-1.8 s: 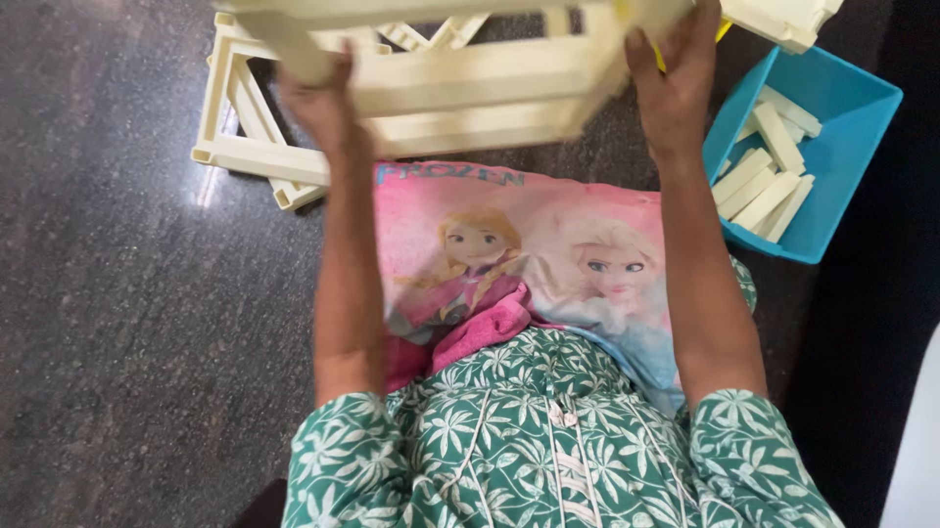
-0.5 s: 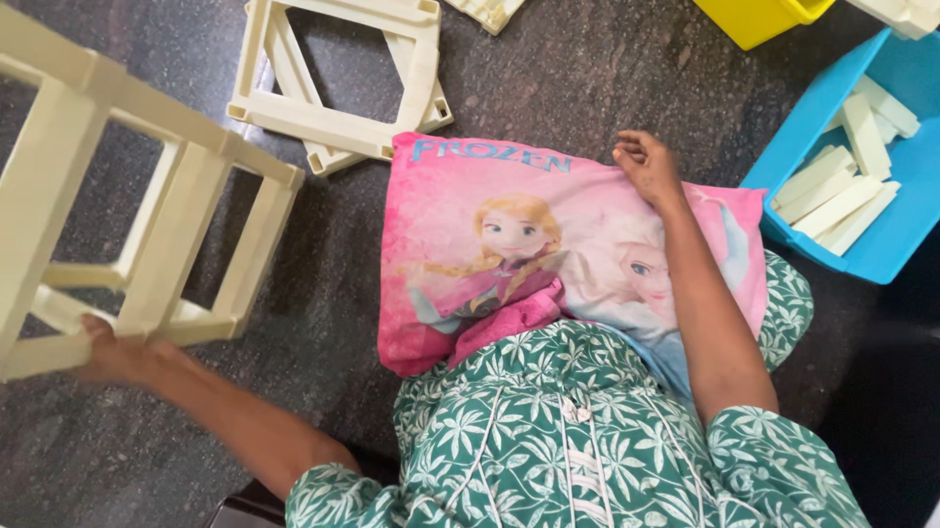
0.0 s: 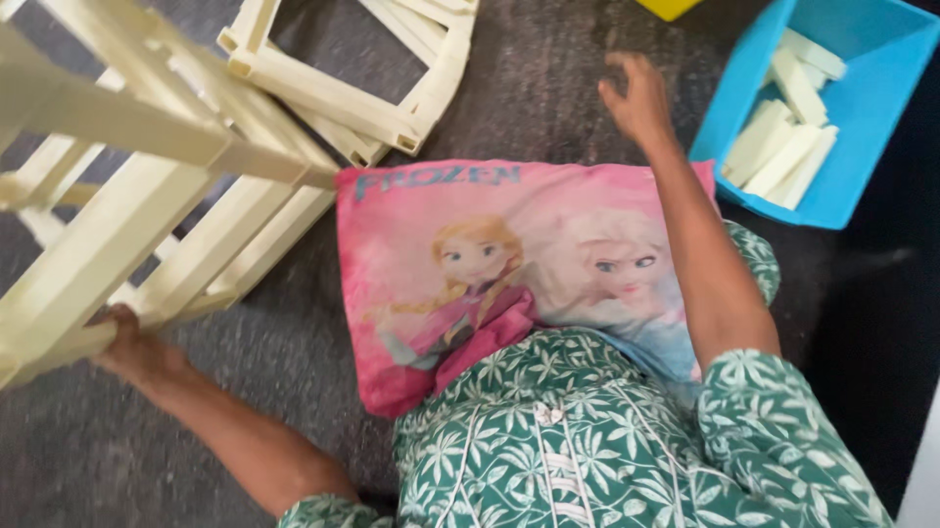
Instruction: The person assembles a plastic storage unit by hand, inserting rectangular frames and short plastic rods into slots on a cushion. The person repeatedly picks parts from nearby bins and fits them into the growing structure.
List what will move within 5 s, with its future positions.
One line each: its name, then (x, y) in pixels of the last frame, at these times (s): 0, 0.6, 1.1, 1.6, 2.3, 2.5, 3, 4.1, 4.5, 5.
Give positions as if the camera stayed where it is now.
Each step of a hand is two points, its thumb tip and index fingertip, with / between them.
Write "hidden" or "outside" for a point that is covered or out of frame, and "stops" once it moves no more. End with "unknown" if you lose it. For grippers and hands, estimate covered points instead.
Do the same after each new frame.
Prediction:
assembled cream plastic rack: (139, 183) (203, 154) stops
cream rectangular plastic frame: (357, 51) (358, 17) (360, 47) (384, 21) (322, 18) (356, 40) (352, 52) (371, 22) stops
cream rectangular plastic frame: (360, 70) (360, 70) (360, 70) (360, 70) (541, 100) (553, 108) (556, 123) (546, 90) (546, 94) (561, 102)
pink Frozen cushion: (526, 271) (526, 271) (526, 271) (526, 271) (526, 271) (526, 271) (509, 282) (512, 268) (528, 245) (528, 245)
left hand: (125, 308)/(91, 305) (480, 107)/(474, 57) (445, 127)/(427, 96) (485, 82)/(453, 63) (423, 92)/(381, 54) (428, 118)/(401, 78) (412, 133)/(398, 109) (465, 156)/(454, 125) (533, 176)/(533, 153) (535, 163)/(527, 141)
right hand: (603, 88)/(612, 62) outside outside (528, 97)/(519, 76) (603, 107)/(604, 97) (550, 174)/(559, 148) (549, 203)/(551, 180) (550, 217)/(567, 232) (624, 136)/(623, 133) (726, 162)/(745, 157)

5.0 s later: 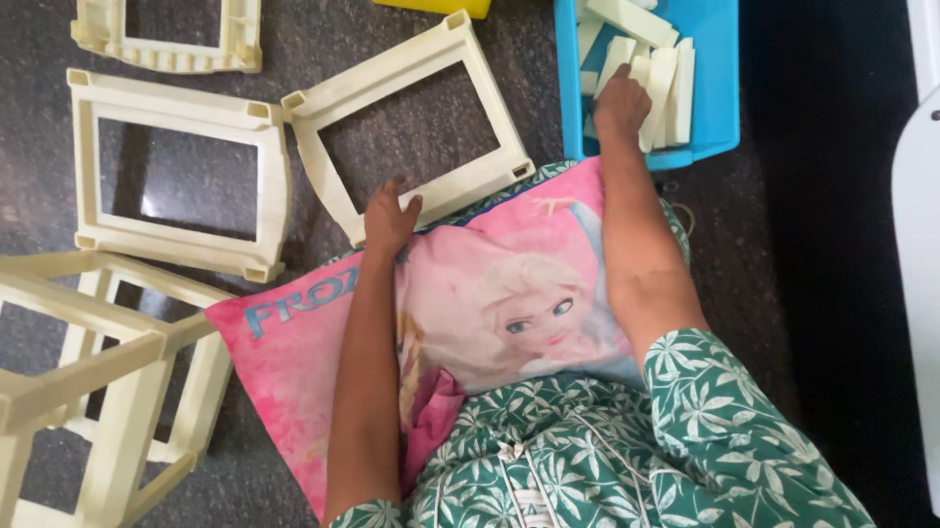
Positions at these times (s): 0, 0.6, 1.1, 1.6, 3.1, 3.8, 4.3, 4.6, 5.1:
short cream plastic rod: (614, 70) (628, 9) outside outside outside stops
short cream plastic rod: hidden hidden hidden hidden hidden hidden hidden (621, 66) (409, 132)
short cream plastic rod: hidden hidden hidden hidden hidden hidden hidden (613, 68) (400, 130)
short cream plastic rod: hidden hidden hidden hidden hidden hidden hidden (616, 81) (387, 134)
left hand: (418, 199)/(401, 180) (427, 207)/(409, 187) (433, 220)/(412, 184) (436, 217)/(413, 182) (435, 205)/(418, 187) (437, 204)/(421, 191) (439, 204)/(422, 190) (434, 197)/(421, 189) (381, 171)/(377, 154)
right hand: (608, 92)/(624, 77) (583, 31)/(604, 17) (485, 2)/(492, 0) (458, 9)/outside (623, 68)/(629, 71) (615, 94)/(644, 49) (611, 90)/(640, 45) (603, 91)/(653, 47) (417, 168)/(425, 117)

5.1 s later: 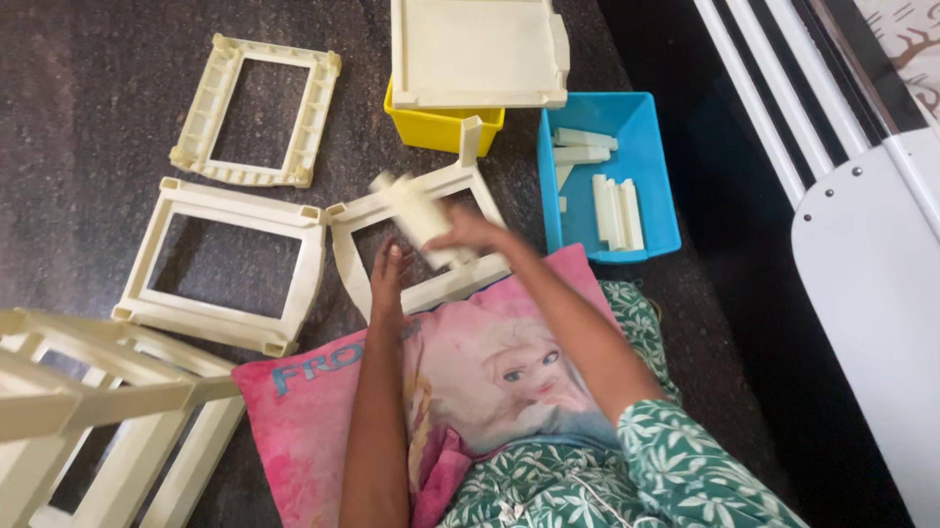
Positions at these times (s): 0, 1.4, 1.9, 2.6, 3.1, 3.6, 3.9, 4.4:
short cream plastic rod: (429, 217) (481, 226) (386, 153) (307, 179) (324, 186) stops
short cream plastic rod: (417, 220) (385, 274) (378, 261) (376, 267) (381, 267) (464, 239) (459, 237) (411, 255)
short cream plastic rod: (407, 223) (355, 277) (352, 269) (354, 274) (358, 277) (399, 256) (428, 257) (291, 309)
left hand: (399, 252)/(395, 241) (376, 264)/(363, 255) (372, 258)/(353, 252) (370, 259)/(353, 259) (376, 264)/(359, 260) (415, 269)/(407, 269) (429, 278)/(415, 269) (307, 293)/(302, 294)
right hand: (430, 249)/(437, 213) (477, 220)/(488, 217) (398, 157)/(411, 136) (325, 182)/(319, 164) (337, 221)/(344, 182) (457, 222)/(463, 210) (474, 206)/(475, 203) (435, 246)/(436, 233)

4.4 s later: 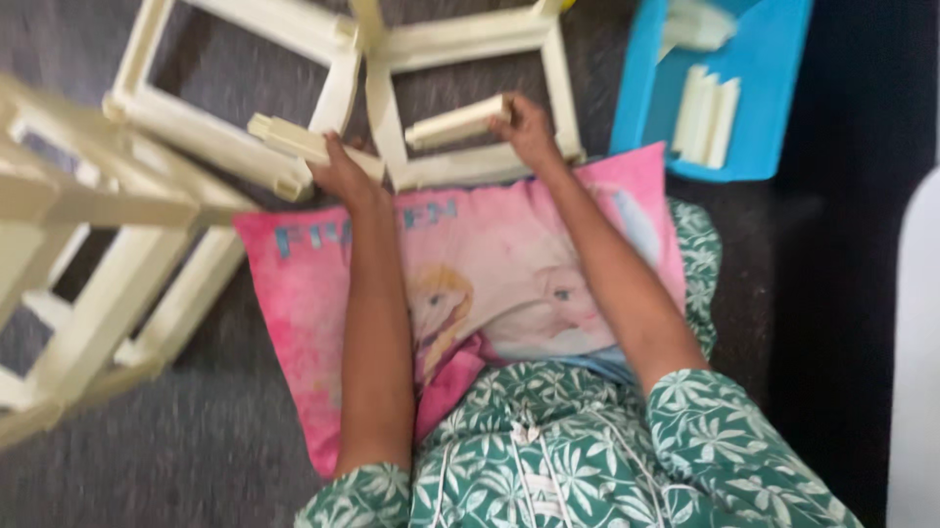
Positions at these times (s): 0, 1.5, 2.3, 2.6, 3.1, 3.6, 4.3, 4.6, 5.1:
short cream plastic rod: (458, 122) (389, 150) hidden hidden (400, 158) (407, 158) (409, 143) (386, 157) (390, 150)
short cream plastic rod: (314, 147) (327, 140) (311, 115) (316, 113) (360, 110) (378, 121) (581, 69) (535, 131) (531, 135)
left hand: (336, 132)/(328, 134) (345, 132)/(336, 131) (351, 127)/(332, 124) (356, 130)/(336, 120) (385, 125)/(362, 119) (402, 133)/(395, 118) (381, 115)/(390, 120) (364, 117)/(375, 129) (376, 114)/(370, 124)
right hand: (487, 119)/(491, 105) (377, 140)/(382, 137) (367, 154)/(373, 150) (385, 188)/(369, 149) (399, 158)/(392, 131) (388, 138)/(381, 112) (586, 33)/(578, 27) (526, 130)/(542, 111) (518, 133)/(530, 114)

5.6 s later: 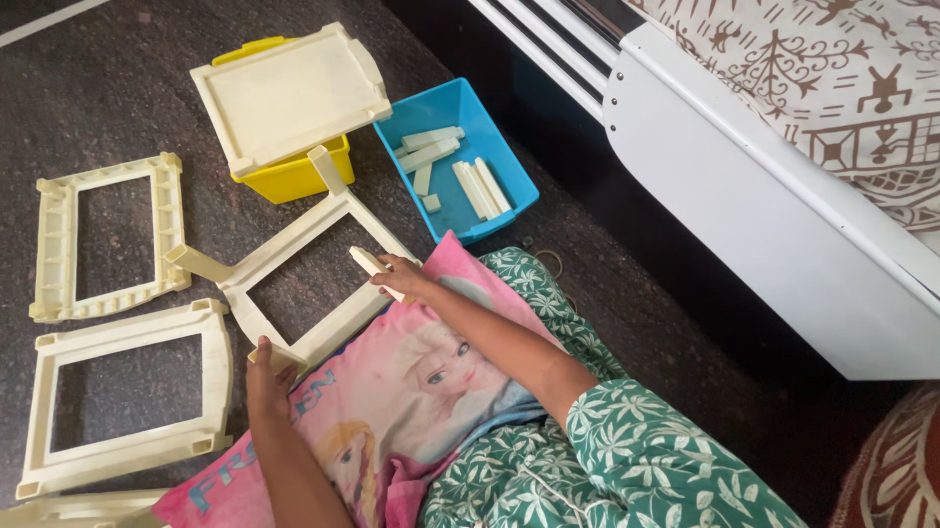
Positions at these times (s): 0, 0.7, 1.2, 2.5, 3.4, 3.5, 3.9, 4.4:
short cream plastic rod: (280, 358) (269, 351) (270, 348) (232, 333) (225, 339) stops
short cream plastic rod: (378, 274) (381, 274) (380, 271) (356, 245) (388, 257) hidden hidden hidden
left hand: (262, 339)/(263, 342) (250, 334)/(258, 344) (257, 330)/(262, 339) (227, 320)/(249, 318) (239, 323)/(210, 329) stops
right hand: (368, 279)/(374, 257) (369, 279)/(373, 256) (371, 276)/(376, 254) (365, 239)/(362, 228) (410, 251)/(407, 247) (407, 250)/(412, 248) (393, 248)/(398, 244) (399, 253)/(405, 249)

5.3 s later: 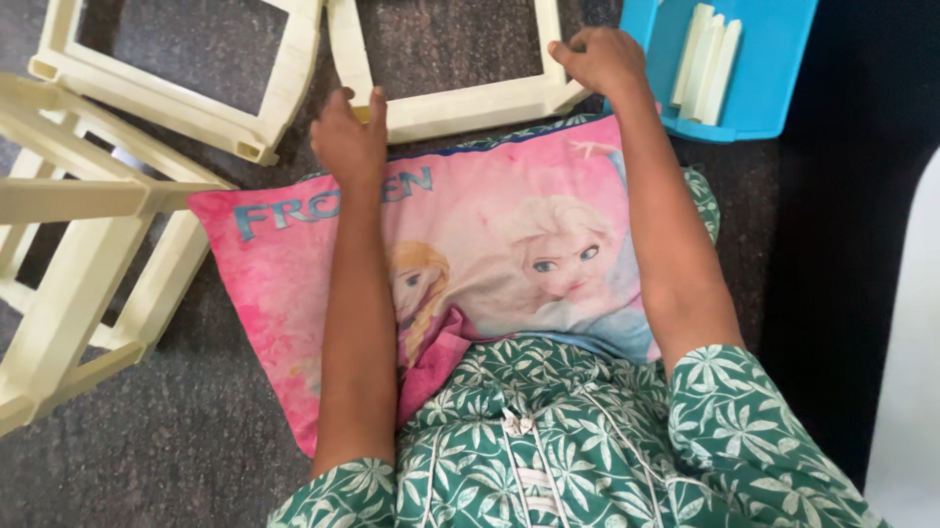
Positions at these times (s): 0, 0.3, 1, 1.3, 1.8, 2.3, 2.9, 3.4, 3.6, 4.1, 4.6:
cream rectangular plastic frame: (179, 44) (179, 44) (191, 37) (185, 57) outside outside outside (492, 19) (471, 8) outside outside
short cream plastic rod: (357, 109) (360, 117) (366, 136) (366, 136) hidden hidden hidden hidden hidden hidden hidden
short cream plastic rod: (573, 88) (569, 83) (559, 69) (557, 82) (572, 107) (572, 107) (572, 107) (572, 107) (572, 107) hidden hidden
left hand: (377, 93)/(348, 89) (388, 89)/(341, 66) (322, 97)/(277, 80) (299, 113)/(270, 95) (351, 115)/(359, 63) (375, 93)/(350, 65) (398, 105)/(356, 64) (400, 116)/(361, 50) (370, 114)/(334, 50) (334, 71)/(288, 29) (370, 89)/(288, 20)
right hand: (551, 49)/(571, 49) (546, 48)/(563, 33) (550, 48)/(555, 52) (547, 66)/(552, 64) (599, 22)/outside (577, 49)/(562, 33) (509, 83)/(513, 70) (477, 109)/(481, 102) (462, 116)/(457, 113) (569, 92)/(595, 61) (568, 94)/(581, 71)

